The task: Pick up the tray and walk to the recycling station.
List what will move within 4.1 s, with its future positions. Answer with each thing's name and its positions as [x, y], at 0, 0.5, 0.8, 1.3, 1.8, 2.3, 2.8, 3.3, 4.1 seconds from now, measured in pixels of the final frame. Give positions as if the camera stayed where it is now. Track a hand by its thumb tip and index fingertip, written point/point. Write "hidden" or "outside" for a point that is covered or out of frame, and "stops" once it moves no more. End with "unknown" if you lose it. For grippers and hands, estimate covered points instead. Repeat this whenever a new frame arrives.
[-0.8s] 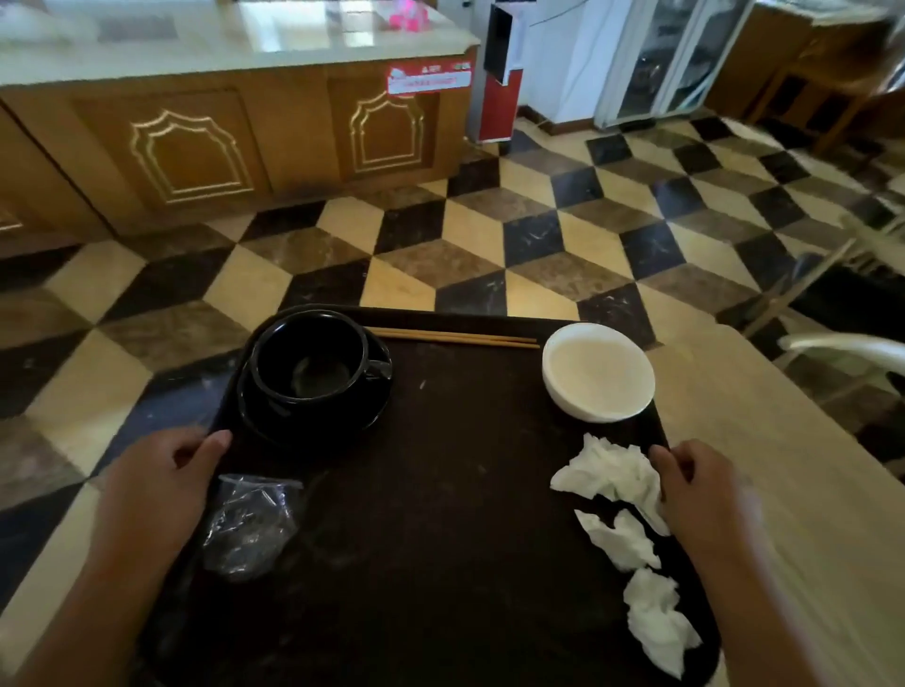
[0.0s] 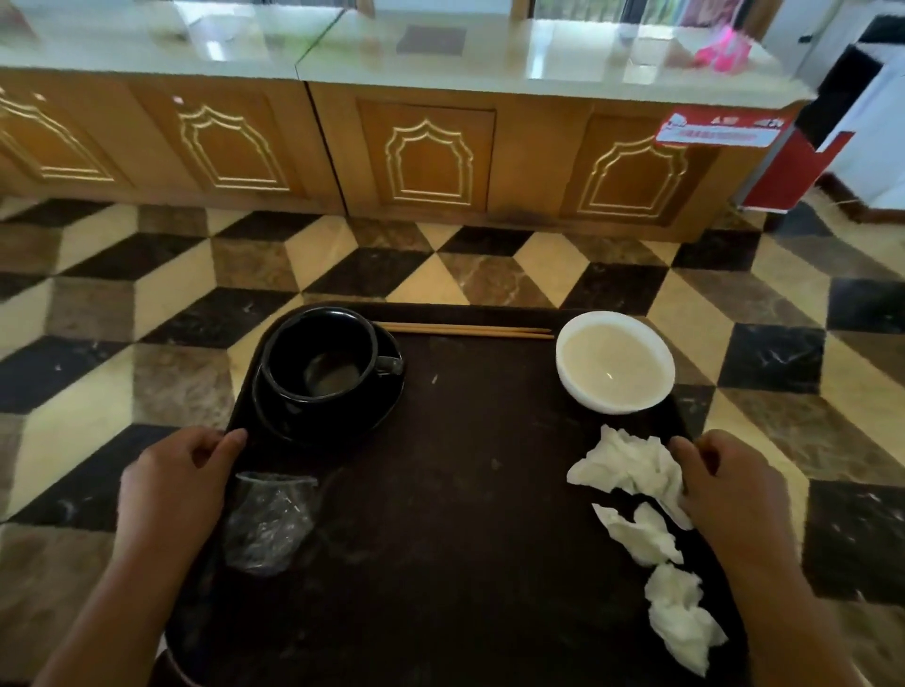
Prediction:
dark serving tray with dishes: [460, 496] [450, 316] [421, 223] [413, 139] [442, 73] [441, 49] [427, 33] [429, 49] [434, 57]
left hand: [241, 431]/[238, 453] [287, 283]/[288, 303] [290, 195]/[292, 212] [312, 114]/[310, 128] [359, 58]/[357, 72] [371, 36]/[372, 45] [368, 25]/[367, 34] [377, 40]/[375, 47] [382, 48]/[380, 56]
right hand: [670, 443]/[676, 459] [599, 273]/[604, 292] [547, 195]/[552, 208] [514, 121]/[517, 131] [520, 58]/[522, 63] [508, 38]/[509, 44] [487, 27]/[487, 33] [484, 48]/[484, 52] [488, 54]/[489, 59]

